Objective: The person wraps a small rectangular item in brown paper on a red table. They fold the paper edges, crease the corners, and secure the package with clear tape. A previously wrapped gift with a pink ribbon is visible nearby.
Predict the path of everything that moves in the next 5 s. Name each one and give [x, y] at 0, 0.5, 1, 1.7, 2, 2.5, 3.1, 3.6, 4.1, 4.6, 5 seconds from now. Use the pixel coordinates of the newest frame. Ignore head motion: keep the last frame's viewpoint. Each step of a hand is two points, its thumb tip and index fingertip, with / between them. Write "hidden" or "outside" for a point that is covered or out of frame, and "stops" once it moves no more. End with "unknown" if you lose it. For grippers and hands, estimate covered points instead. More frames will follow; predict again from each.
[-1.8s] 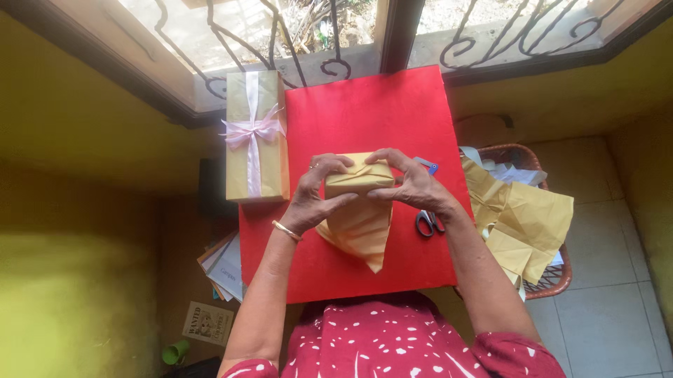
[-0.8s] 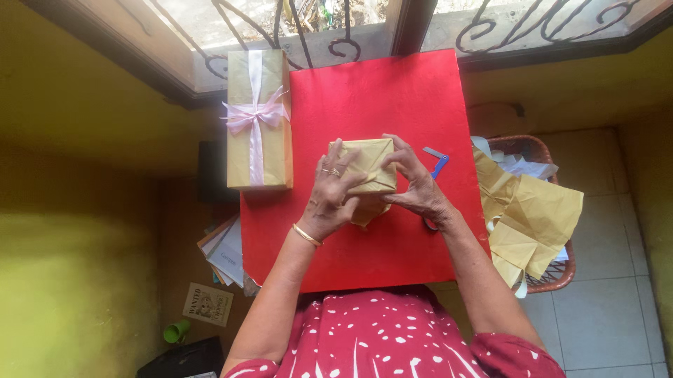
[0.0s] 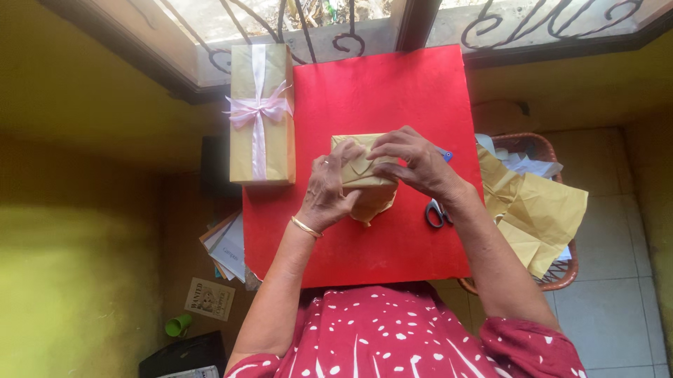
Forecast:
left hand: [360, 192]/[351, 140] [369, 186]/[354, 146] [367, 173]/[354, 146] [363, 173]/[354, 149] [362, 169]/[357, 151] [379, 193]/[356, 152] [372, 192]/[356, 150] [372, 191]/[353, 148] [372, 193]/[356, 153] [372, 192]/[364, 169] [368, 191]/[363, 172]
right hand: [376, 170]/[372, 157] [377, 176]/[369, 151] [372, 171]/[376, 157] [370, 167]/[362, 157] [366, 164]/[370, 157] [363, 165]/[369, 159] [369, 173]/[362, 157] [373, 178]/[362, 164] [371, 178]/[369, 167] [378, 179]/[372, 169] [400, 169]/[384, 155]

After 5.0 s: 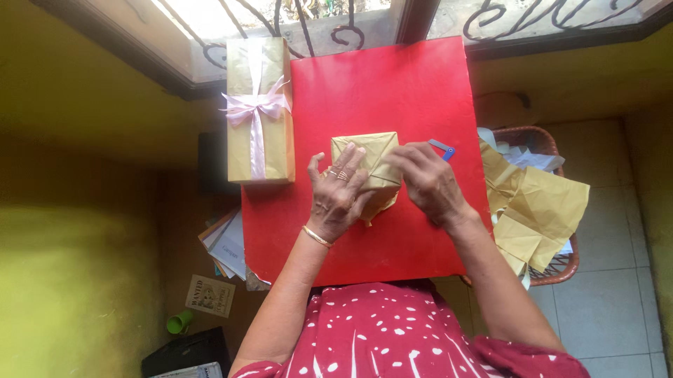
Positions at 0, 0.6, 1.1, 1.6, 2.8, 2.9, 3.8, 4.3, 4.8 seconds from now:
left hand: [371, 192]/[366, 173] [380, 193]/[365, 164] [369, 179]/[360, 152] [359, 164]/[362, 158] [361, 167]/[363, 159] [362, 168]/[363, 158] [365, 170]/[363, 160] [359, 171]/[362, 162] [371, 189]/[367, 175]
right hand: [404, 169]/[388, 156] [406, 166]/[389, 144] [379, 166]/[376, 158] [386, 165]/[376, 149] [373, 168]/[372, 163] [377, 168]/[373, 163] [369, 166]/[364, 153] [384, 159]/[374, 147] [380, 178]/[367, 164]

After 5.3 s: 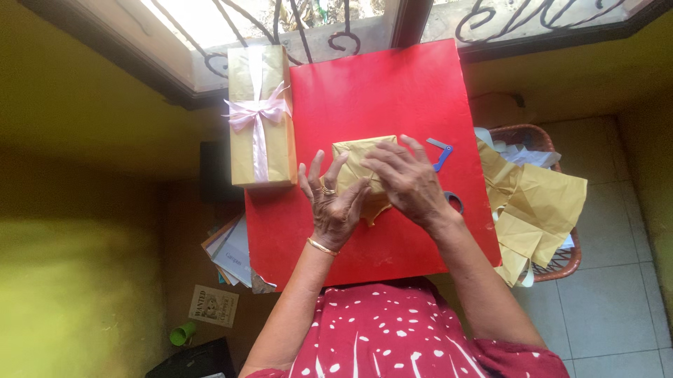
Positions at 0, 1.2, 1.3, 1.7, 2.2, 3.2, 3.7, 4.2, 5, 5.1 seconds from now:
small box wrapped in brown paper: [364, 171] [364, 169] [362, 168] [358, 167] [360, 169] [362, 169] [362, 169] [362, 171] [376, 154] [376, 154]
black-handled scissors: [452, 202] [452, 202] [452, 202] [452, 202] [431, 182] [371, 157] [364, 166] [376, 153] stops
blue folding knife: [446, 150] [446, 150] [446, 150] [446, 150] [446, 150] [446, 150] [446, 150] [436, 148] [425, 99] [399, 84]
left hand: [369, 188]/[369, 181] [363, 187]/[367, 179] [362, 187]/[365, 179] [363, 186]/[361, 182] [361, 187]/[364, 180] [361, 187]/[364, 176] [359, 189]/[366, 173] [367, 190]/[364, 179] [365, 197]/[361, 179] [346, 185]/[339, 167]
right hand: [379, 171]/[364, 159] [417, 184]/[421, 166] [382, 196]/[390, 172] [380, 205]/[403, 167] [422, 202]/[438, 187] [375, 161]/[370, 146] [371, 171]/[375, 165] [433, 154]/[439, 141] [426, 96]/[430, 90] [403, 80]/[406, 72]

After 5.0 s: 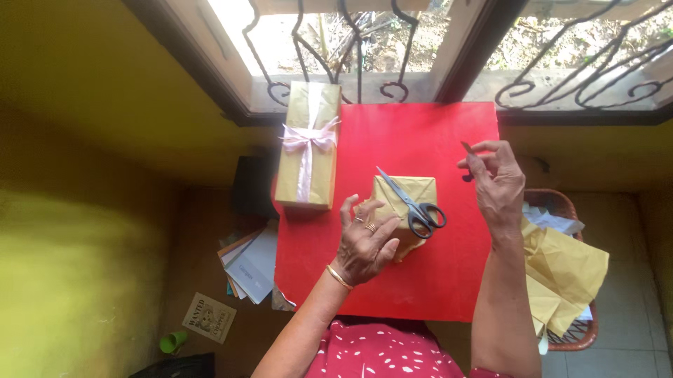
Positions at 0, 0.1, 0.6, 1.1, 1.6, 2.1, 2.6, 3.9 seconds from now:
blue folding knife: [470, 160] [452, 144] [294, 66] outside outside outside outside outside
left hand: [397, 239]/[396, 221] [383, 224]/[379, 206] [272, 98]/[274, 89] [241, 13]/outside outside [237, 2]/outside [245, 7]/[251, 8] [242, 23]/[248, 26]
right hand: [469, 156]/[473, 150] [453, 139]/[456, 132] [307, 72]/[309, 72] [269, 4]/[270, 5] outside outside/[264, 0] [270, 8]/[271, 11] [247, 9]/[244, 2]

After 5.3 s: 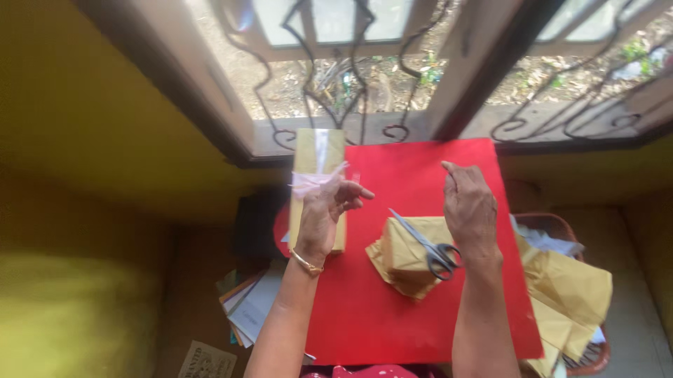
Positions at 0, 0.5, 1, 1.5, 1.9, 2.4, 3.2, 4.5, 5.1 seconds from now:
small box wrapped in brown paper: [412, 251] [412, 251] [412, 251] [412, 251] [412, 251] [412, 251] [427, 259] [433, 263] [435, 265]
black-handled scissors: [429, 247] [429, 247] [429, 247] [429, 247] [429, 247] [429, 247] [456, 278] [575, 346] [575, 346]
piece of clear tape: [355, 178] [431, 255] [444, 267] [453, 276] [453, 281] [471, 284] hidden hidden [447, 287]
left hand: [332, 177]/[352, 168] [416, 246]/[427, 253] [437, 261]/[443, 263] [447, 278]/[454, 280] [440, 283]/[451, 274] [427, 277]/[423, 253] [424, 289]/[428, 267] [437, 285]/[433, 278] [432, 282]/[426, 259]
right hand: [448, 176]/[445, 161] [469, 240]/[472, 230] [484, 245]/[477, 240] [463, 271]/[455, 266] [456, 280]/[458, 274] [472, 284]/[479, 280] [454, 263]/[460, 261] [496, 267]/[503, 267] [449, 284]/[453, 279]

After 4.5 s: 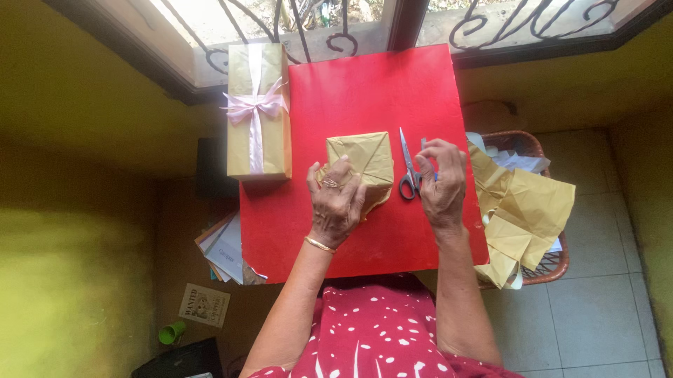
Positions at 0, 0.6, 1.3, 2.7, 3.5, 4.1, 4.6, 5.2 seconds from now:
left hand: [363, 184]/[359, 178] [357, 182]/[344, 157] [355, 181]/[350, 165] [351, 185]/[357, 175] [351, 182]/[357, 176] [364, 192]/[358, 175] [355, 186]/[360, 175] [358, 184]/[352, 169]
right hand: [414, 153]/[421, 152] [367, 177]/[374, 172] [359, 167]/[365, 165] [370, 196]/[371, 188] [370, 194]/[371, 189] [365, 183]/[367, 179] [365, 176]/[367, 171] [358, 175]/[364, 169]

